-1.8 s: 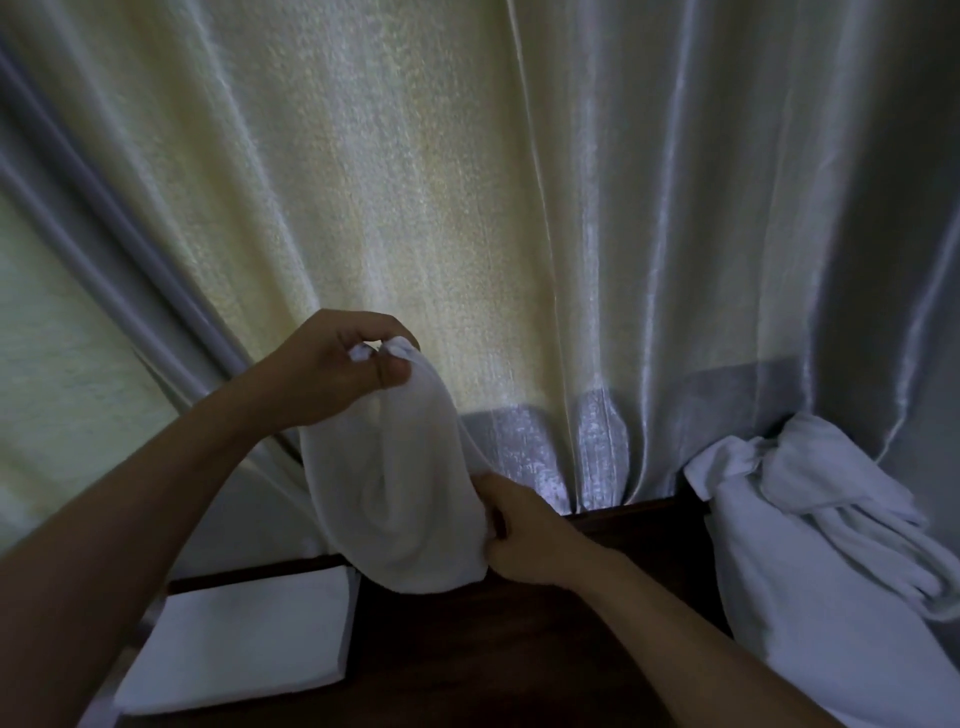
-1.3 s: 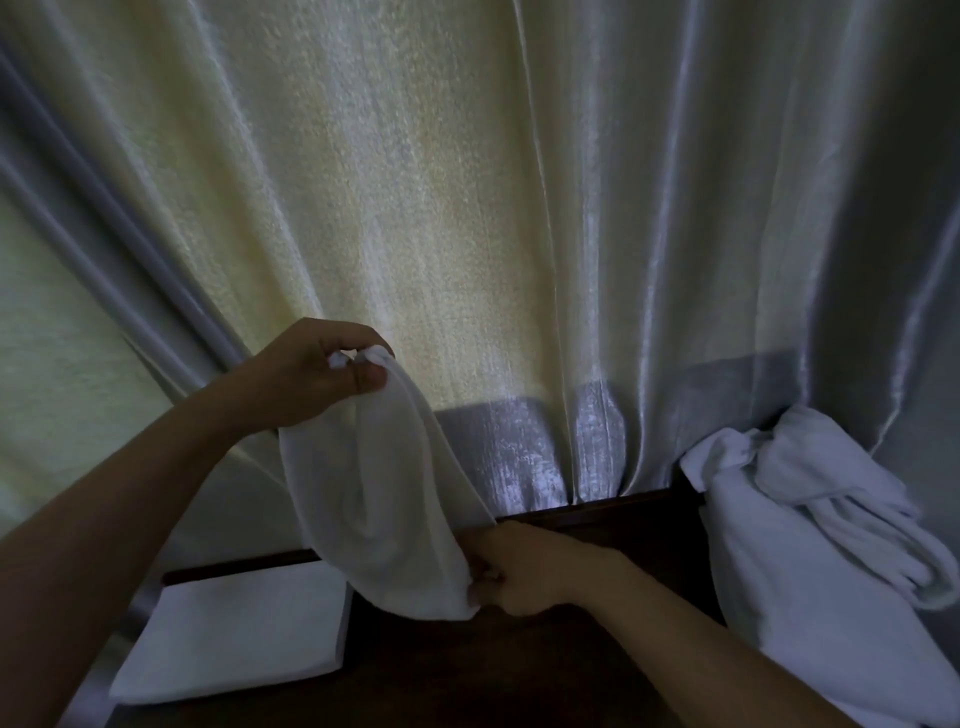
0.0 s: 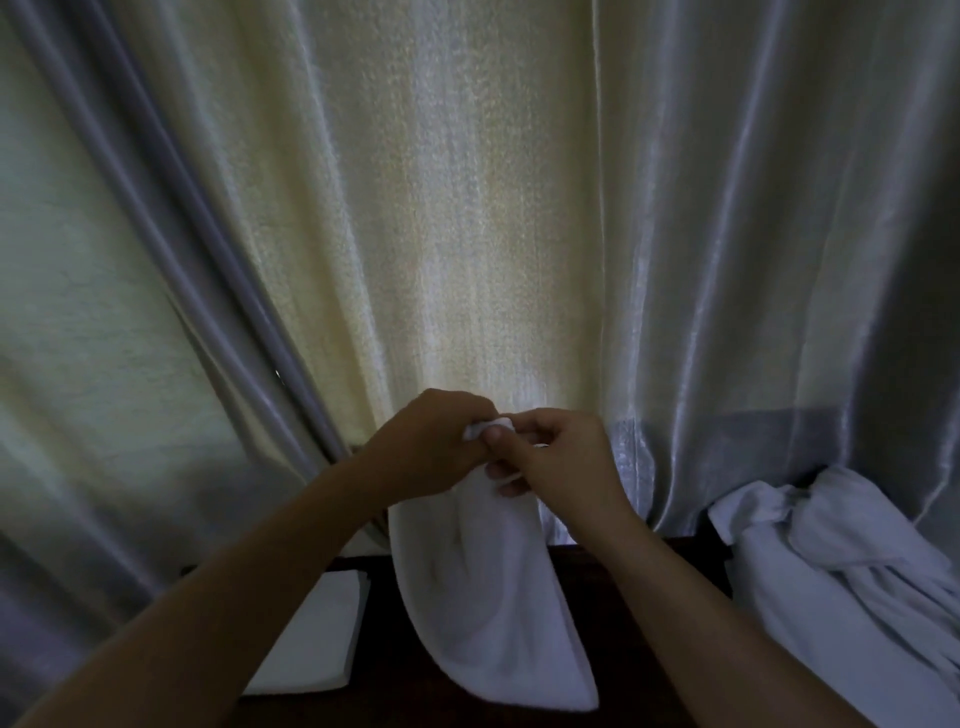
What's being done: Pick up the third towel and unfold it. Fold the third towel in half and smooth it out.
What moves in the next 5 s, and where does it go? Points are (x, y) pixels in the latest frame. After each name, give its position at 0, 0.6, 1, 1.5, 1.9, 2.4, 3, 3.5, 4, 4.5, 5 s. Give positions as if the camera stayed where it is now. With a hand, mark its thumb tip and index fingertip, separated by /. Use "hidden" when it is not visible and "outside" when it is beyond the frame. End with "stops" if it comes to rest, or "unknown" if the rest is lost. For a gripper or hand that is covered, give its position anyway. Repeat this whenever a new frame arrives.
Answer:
white hand towel: (483, 578) (505, 474) (522, 494) (502, 481) (514, 561) outside (521, 695) (517, 678) (513, 676) (512, 679) (519, 684)
left hand: (508, 425)/(478, 445) (384, 387)/(387, 386) (388, 436)/(367, 442) (368, 431)/(366, 427) (378, 547)/(369, 549) outside (418, 639)/(406, 629) (414, 624)/(409, 622) (420, 620)/(407, 616) (487, 665)/(465, 617) (440, 638)/(432, 620)
right hand: (489, 427)/(489, 430) (642, 351)/(645, 371) (656, 366)/(655, 373) (628, 392)/(624, 395) (650, 522)/(639, 520) outside (603, 616)/(607, 624) (601, 609)/(607, 622) (593, 613)/(611, 612) (512, 671)/(518, 619) (580, 629)/(587, 610)

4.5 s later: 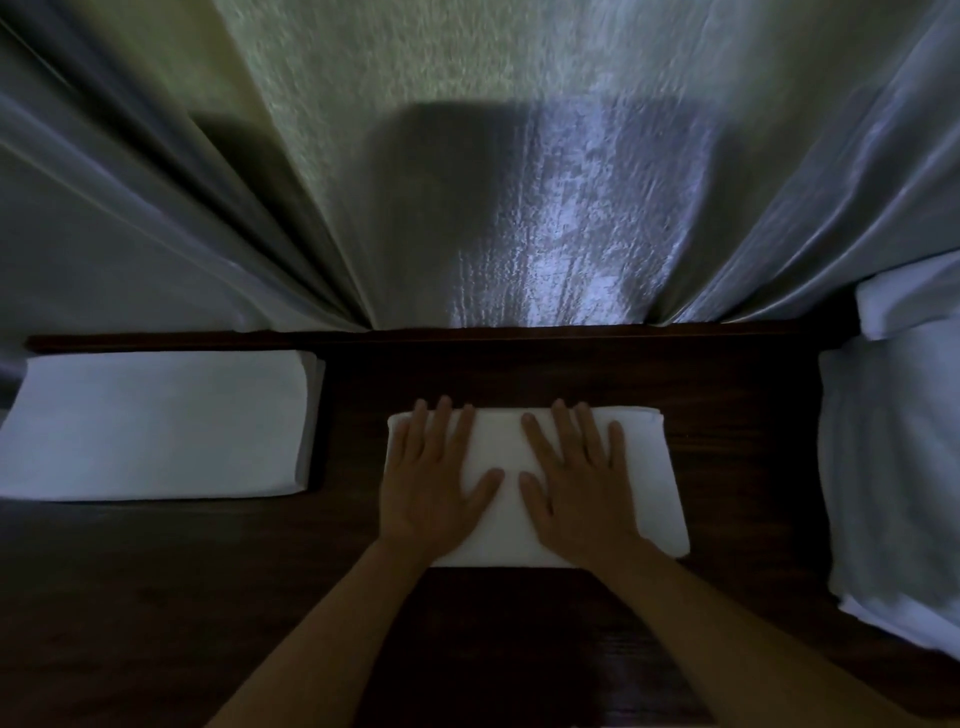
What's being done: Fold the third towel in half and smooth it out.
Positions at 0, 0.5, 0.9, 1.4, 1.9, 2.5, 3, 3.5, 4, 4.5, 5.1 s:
white hand towel: (525, 486) (532, 485) (530, 494) (452, 575) (95, 562) (66, 481) (181, 429) (192, 429) (173, 421) (183, 424) (197, 411)
left hand: (493, 471)/(463, 411) (429, 437)/(416, 412) (409, 449)/(404, 442) (134, 597)/(98, 628) outside outside (33, 370)/(20, 404) (37, 365)/(56, 395) outside/(2, 367) (14, 352)/(14, 373) (141, 418)/(100, 355)
right hand: (526, 477)/(536, 418) (617, 430)/(626, 405) (655, 454)/(657, 441) (688, 503)/(694, 504) (320, 475)/(304, 473) (203, 411)/(210, 393) (286, 357)/(292, 388) (281, 359)/(296, 371) (273, 340)/(283, 357) (275, 353)/(298, 373) (151, 434)/(175, 368)

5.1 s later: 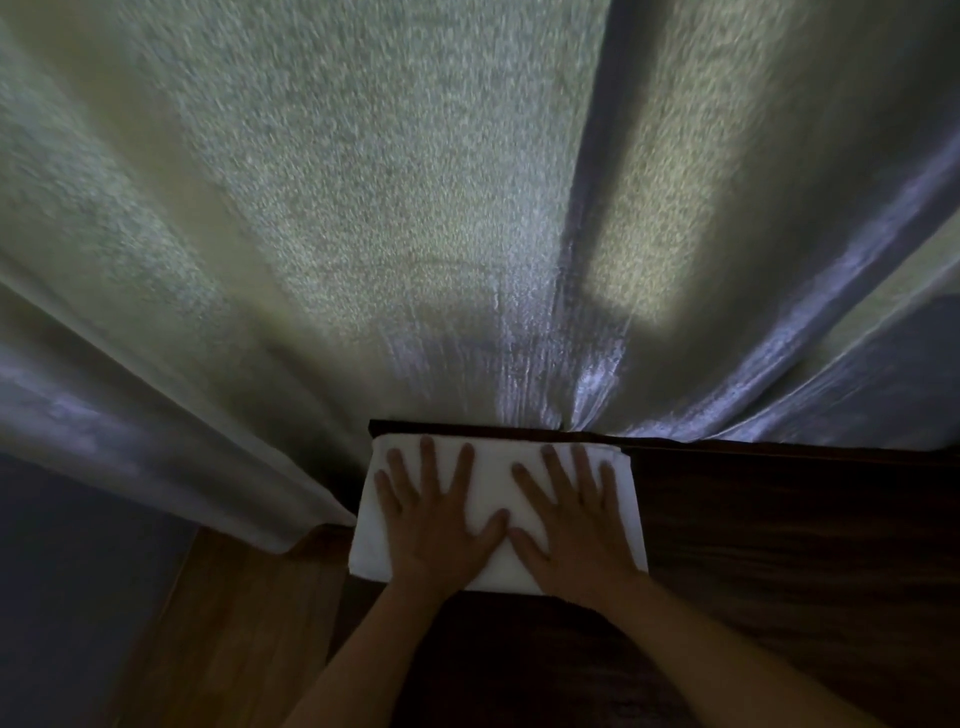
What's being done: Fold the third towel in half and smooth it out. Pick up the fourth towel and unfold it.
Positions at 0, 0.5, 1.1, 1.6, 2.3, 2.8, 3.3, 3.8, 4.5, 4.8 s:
left hand: (501, 511)/(460, 447) (509, 513)/(448, 437) (850, 470)/(814, 495) outside outside outside outside unknown
right hand: (514, 528)/(525, 465) (518, 525)/(535, 453) (956, 528)/outside outside outside outside outside outside outside outside

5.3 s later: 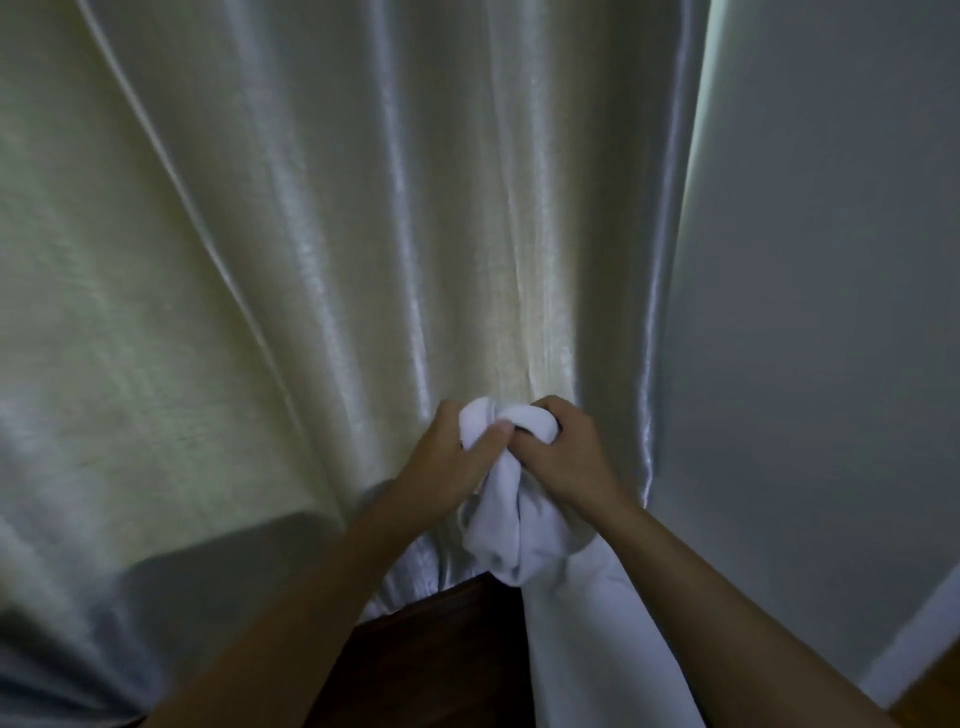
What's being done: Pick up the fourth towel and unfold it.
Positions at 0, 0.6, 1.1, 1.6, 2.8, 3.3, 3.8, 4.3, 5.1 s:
white hand towel: (513, 495) (387, 564) (293, 608) (178, 623) outside (29, 657) (21, 630) (3, 603) outside
left hand: (510, 426)/(490, 425) (350, 551)/(287, 522) (299, 608)/(268, 574) (154, 574)/(159, 475) outside outside outside outside outside
right hand: (508, 430)/(522, 431) (428, 490)/(448, 475) (213, 538)/(198, 496) (143, 495)/(66, 499) (119, 374)/(218, 375) (227, 344)/(248, 353) (212, 261)/(224, 276) (207, 214)/(202, 241) (288, 656)/(313, 672)

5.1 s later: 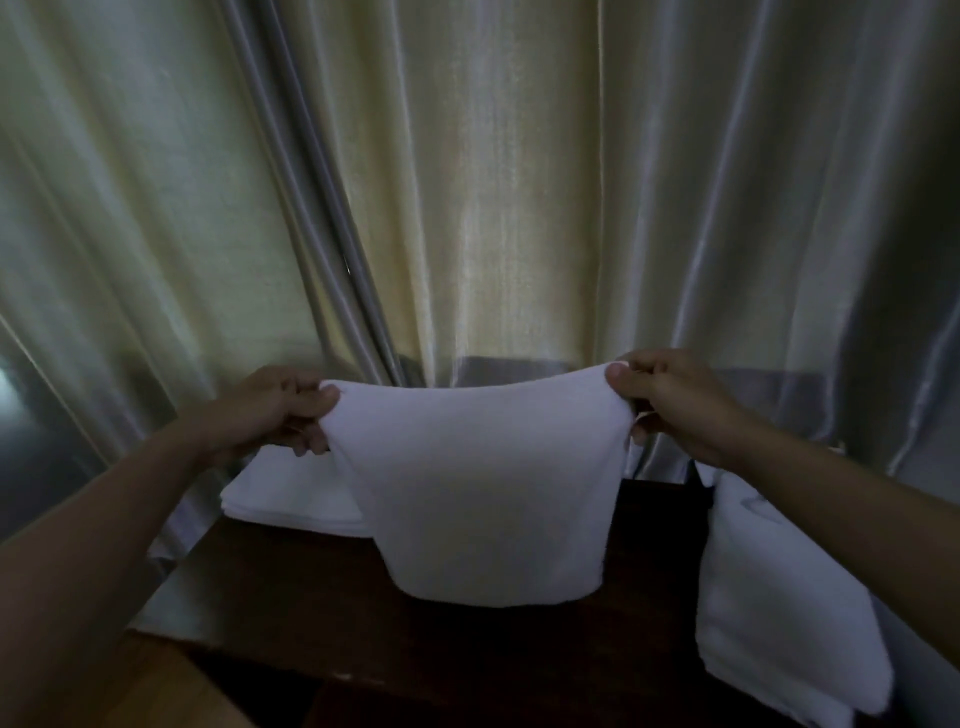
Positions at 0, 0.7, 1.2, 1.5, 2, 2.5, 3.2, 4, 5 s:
white hand towel: (483, 492) (493, 605) (493, 606) (494, 609) (501, 608) (494, 603) (493, 601) (489, 411) (499, 377)
left hand: (340, 395)/(345, 412) (433, 540)/(427, 554) (441, 510)/(442, 517) (443, 512)/(444, 525) (465, 510)/(462, 519) (437, 519)/(437, 531) (436, 512)/(435, 513) (402, 384)/(404, 375) (396, 337)/(396, 328)
right hand: (610, 370)/(612, 394) (570, 564)/(575, 576) (558, 534)/(553, 543) (560, 535)/(558, 539) (566, 529)/(570, 532) (564, 527)/(565, 525) (568, 528)/(573, 527) (589, 388)/(588, 382) (599, 331)/(601, 321)

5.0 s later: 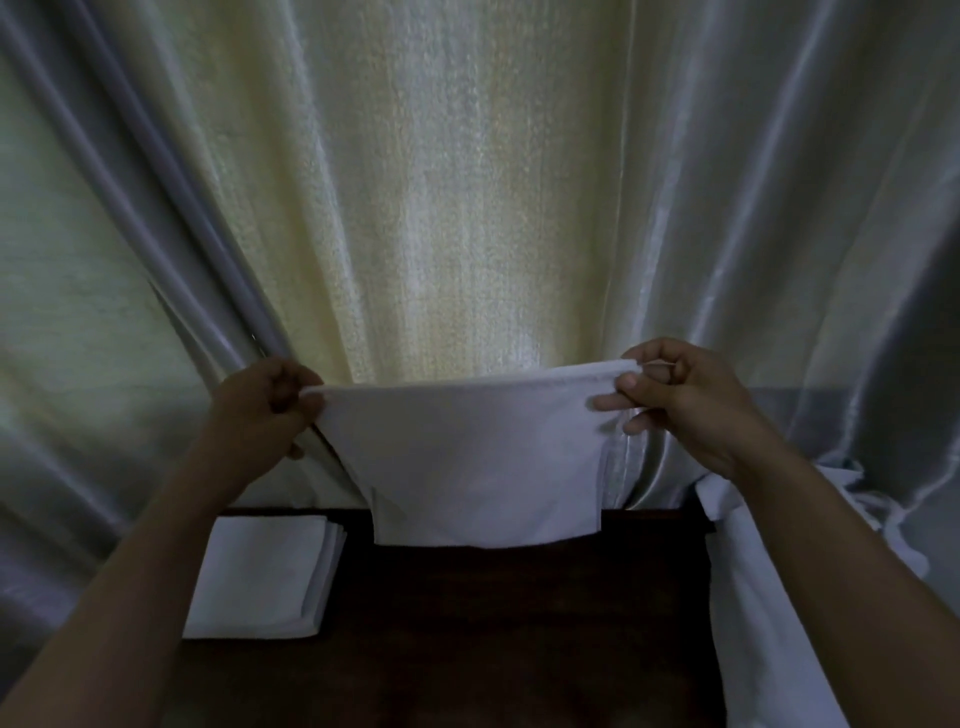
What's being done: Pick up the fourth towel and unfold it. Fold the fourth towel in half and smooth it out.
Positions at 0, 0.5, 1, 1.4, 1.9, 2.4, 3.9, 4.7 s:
white hand towel: (480, 456) (476, 449) (482, 486) (446, 507) (477, 490) (477, 487) (487, 423) (483, 476)
left hand: (315, 398)/(314, 390) (323, 363)/(331, 362) (429, 382)/(409, 380) (447, 405)/(442, 398) (425, 570)/(411, 580) (377, 575)/(384, 580) (332, 348)/(331, 363) (347, 417)/(347, 429)
right hand: (620, 381)/(622, 367) (635, 365)/(626, 352) (550, 362)/(511, 371) (440, 412)/(437, 393) (455, 393)/(454, 379) (508, 381)/(506, 369) (641, 331)/(639, 328) (612, 420)/(608, 403)

